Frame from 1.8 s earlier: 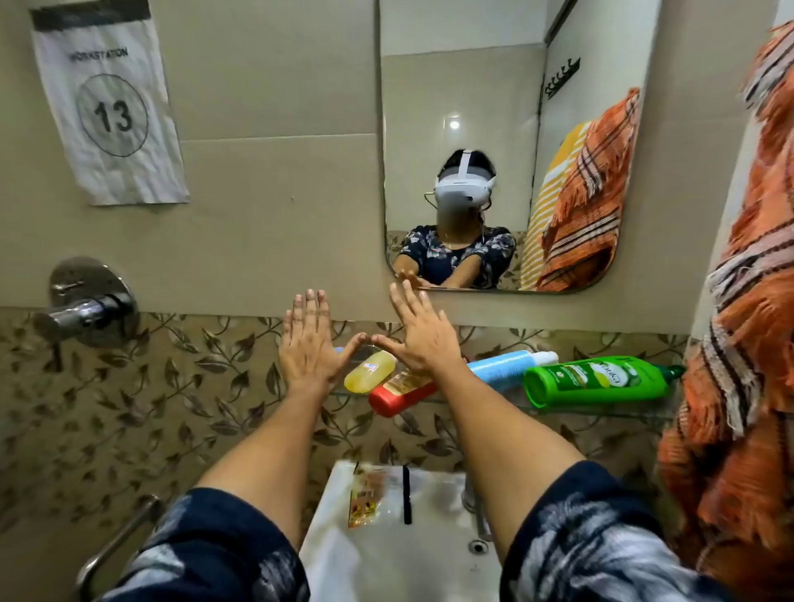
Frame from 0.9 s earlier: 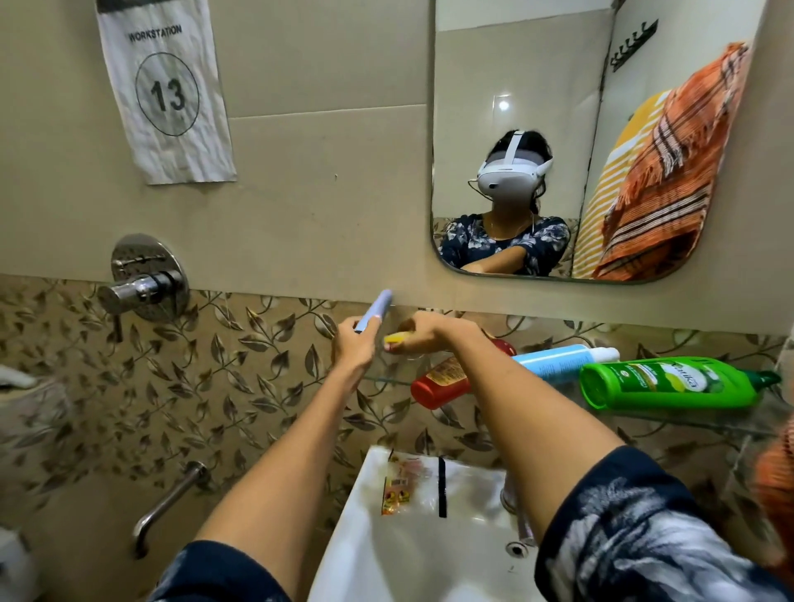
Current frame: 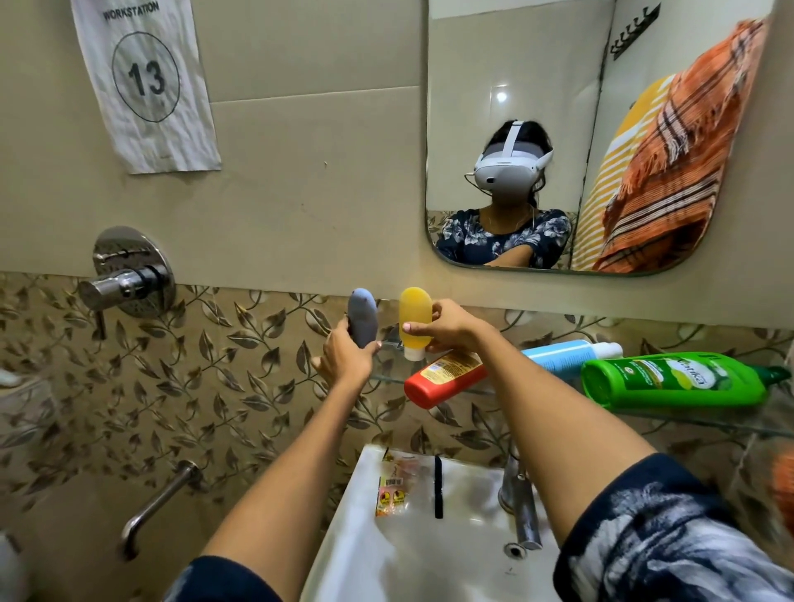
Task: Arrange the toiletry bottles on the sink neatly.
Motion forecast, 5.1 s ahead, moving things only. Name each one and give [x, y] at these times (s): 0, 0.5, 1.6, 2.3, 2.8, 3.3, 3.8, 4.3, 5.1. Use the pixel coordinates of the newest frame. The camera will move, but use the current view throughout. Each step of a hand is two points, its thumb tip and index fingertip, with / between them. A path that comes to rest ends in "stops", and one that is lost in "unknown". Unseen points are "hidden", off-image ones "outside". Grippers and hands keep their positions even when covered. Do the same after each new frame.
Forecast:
red plastic bottle: [449, 374] [449, 374] [470, 328] [474, 301] [476, 302] [485, 304] stops
light blue bottle with white pump: [563, 359] [563, 359] [559, 347] [565, 313] [555, 306] [552, 306] [548, 316] stops
large green pump bottle: [677, 380] [677, 380] [677, 380] [677, 380] [677, 380] [677, 380] [677, 380] [692, 377] [692, 283]
left hand: [381, 341]/[359, 329] [389, 314]/[362, 309] [476, 333]/[452, 302] [490, 272]/[474, 247] [482, 311]/[473, 291] [494, 314]/[478, 287] [559, 312]/[487, 254] [676, 408]/[624, 332] [659, 341]/[636, 301]
right hand: [402, 329]/[415, 318] [455, 329]/[452, 315] [523, 365]/[513, 334] [526, 336]/[516, 325] [514, 335]/[513, 324] [525, 339]/[505, 329] [574, 319]/[594, 313] [660, 360]/[751, 376] [676, 307]/[699, 295]

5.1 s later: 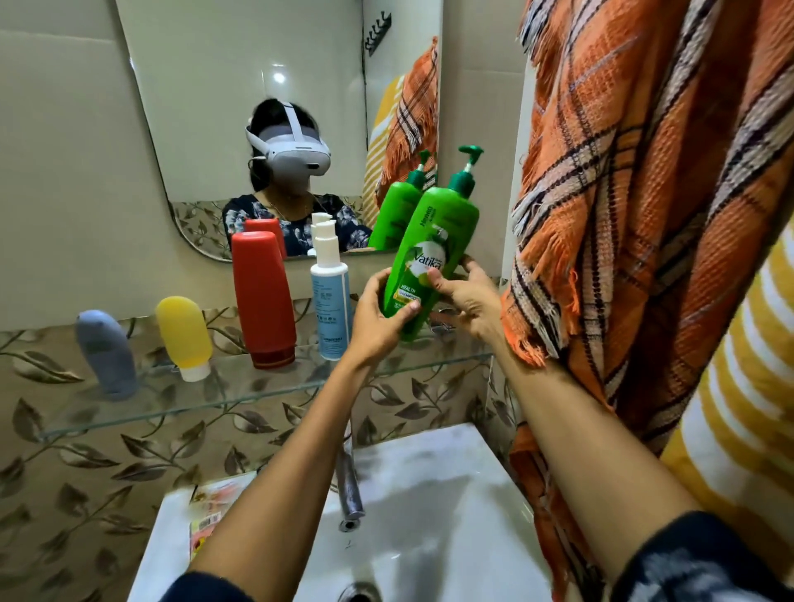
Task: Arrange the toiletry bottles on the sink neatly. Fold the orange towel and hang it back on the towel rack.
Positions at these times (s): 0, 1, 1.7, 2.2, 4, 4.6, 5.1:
large green pump bottle: [429, 252] [413, 273] stops
orange plaid fringed towel: [639, 217] [639, 217] [639, 217] [669, 121] hidden hidden hidden
left hand: [417, 304]/[397, 273] [414, 320]/[378, 284] [468, 221]/[488, 211] [568, 226]/[605, 243] unknown
right hand: [423, 273]/[439, 261] [421, 285]/[440, 262] [479, 220]/[471, 208] [598, 252]/[586, 221] unknown

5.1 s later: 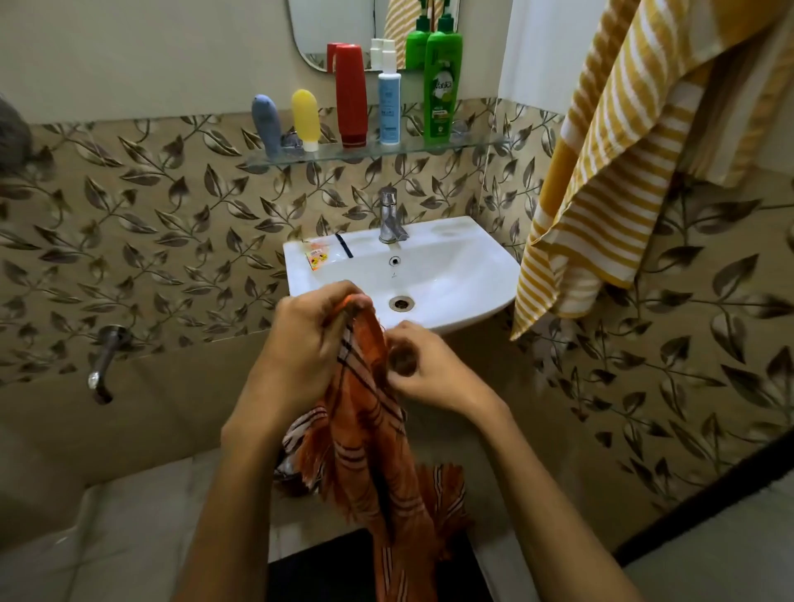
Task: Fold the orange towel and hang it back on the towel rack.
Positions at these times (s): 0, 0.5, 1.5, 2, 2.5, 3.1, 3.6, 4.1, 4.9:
orange plaid fringed towel: [375, 453] [339, 482] [353, 461] [373, 470] [373, 488] [370, 426] [389, 483] [382, 445] [394, 505]
left hand: [361, 292]/[371, 311] [340, 358]/[332, 313] [338, 364]/[289, 279] [393, 320]/[382, 337] [415, 384]/[413, 360] [336, 257]/[334, 261] [407, 358]/[401, 356] [346, 284]/[344, 288] [408, 369]/[383, 374]
right hand: [382, 366]/[370, 355] [374, 410]/[401, 422] [403, 370]/[400, 399] [405, 365]/[383, 383] [394, 344]/[390, 366] [461, 381]/[449, 375] [408, 350]/[394, 359] [449, 381]/[465, 384] [415, 373]/[418, 367]

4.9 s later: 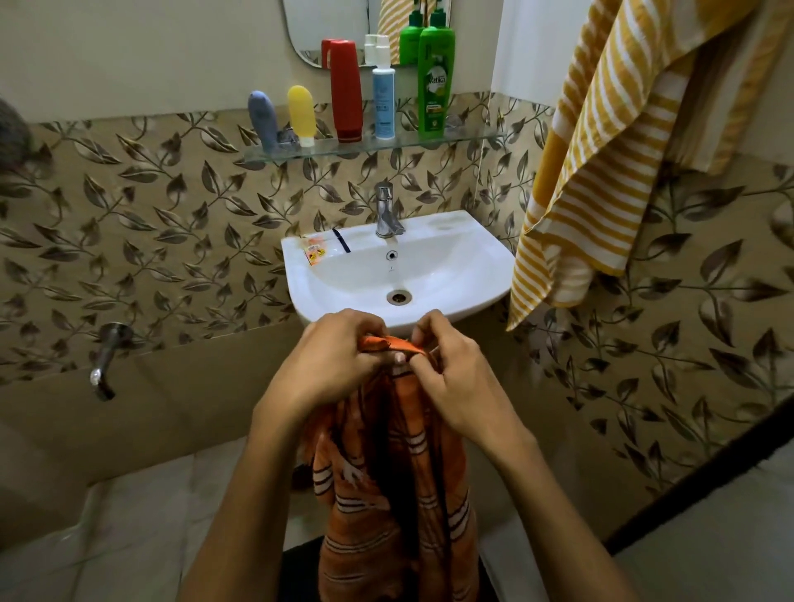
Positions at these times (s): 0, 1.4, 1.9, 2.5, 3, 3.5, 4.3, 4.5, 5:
orange plaid fringed towel: [392, 478] [410, 483] [415, 513] [438, 507] [435, 499] [426, 526] [403, 516] [413, 527] [419, 536]
left hand: [405, 351]/[380, 357] [394, 352]/[369, 353] [433, 389]/[425, 384] [430, 409]/[443, 367] [431, 402]/[414, 411] [446, 432]/[437, 435] [403, 400]/[410, 398] [407, 421]/[426, 433] [416, 391]/[429, 442]
right hand: [411, 355]/[414, 349] [458, 425]/[461, 413] [403, 353]/[419, 380] [418, 418]/[439, 423] [434, 408]/[450, 414] [424, 425]/[439, 429] [443, 416]/[434, 412] [435, 429]/[417, 414] [414, 439]/[406, 429]

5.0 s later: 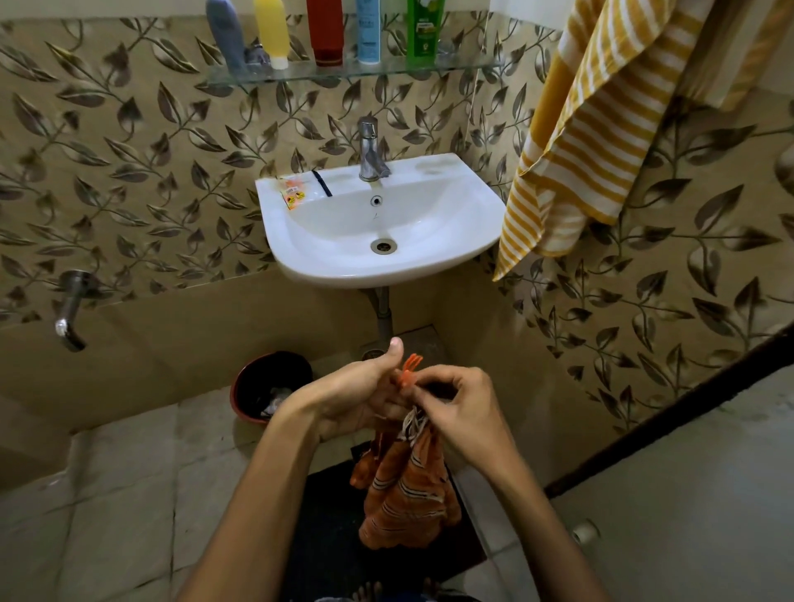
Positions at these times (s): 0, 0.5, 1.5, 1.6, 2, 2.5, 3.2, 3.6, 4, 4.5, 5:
orange plaid fringed towel: [407, 478] [406, 451] [448, 417] [441, 418] [402, 471] [436, 433] [428, 443] [423, 449] [431, 430] [441, 377] [392, 369]
left hand: [404, 339]/[418, 390] [428, 345]/[430, 350] [425, 348]/[445, 378] [416, 350]/[433, 382] [435, 329]/[436, 360] [416, 347]/[407, 375] [439, 337]/[438, 359] [412, 349]/[406, 345] [406, 341]/[422, 339] [399, 312]/[405, 318] [406, 305]/[416, 309]
right hand: [402, 387]/[394, 377] [436, 313]/[434, 313] [538, 271]/[535, 262] [558, 263]/[553, 254] [410, 367]/[437, 375] [504, 299]/[503, 325] [433, 375]/[432, 296] [440, 330]/[454, 350] [443, 309]/[452, 333] [485, 288]/[486, 279] [402, 323]/[400, 299]

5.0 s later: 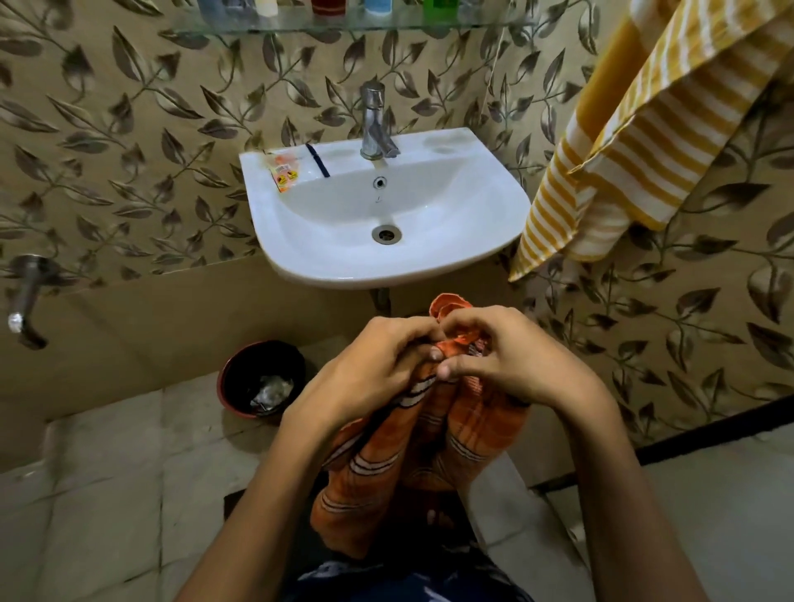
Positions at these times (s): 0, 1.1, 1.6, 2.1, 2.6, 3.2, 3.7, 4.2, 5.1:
orange plaid fringed towel: [416, 428] [543, 333] [524, 333] [515, 293] [505, 339] [482, 363] [497, 353] [468, 403] [464, 381]
left hand: [432, 344]/[445, 350] [530, 249]/[524, 268] [511, 280]/[475, 303] [488, 269]/[474, 292] [471, 276]/[477, 280] [417, 315]/[440, 290] [448, 377]/[448, 310] [466, 347]/[463, 329] [418, 331]/[440, 330]
right hand: [428, 371]/[426, 337] [527, 280]/[506, 238] [520, 235]/[528, 242] [517, 221]/[524, 220] [470, 276]/[452, 269] [491, 259]/[482, 270] [472, 274]/[472, 281] [468, 325]/[458, 291] [467, 320]/[460, 316]

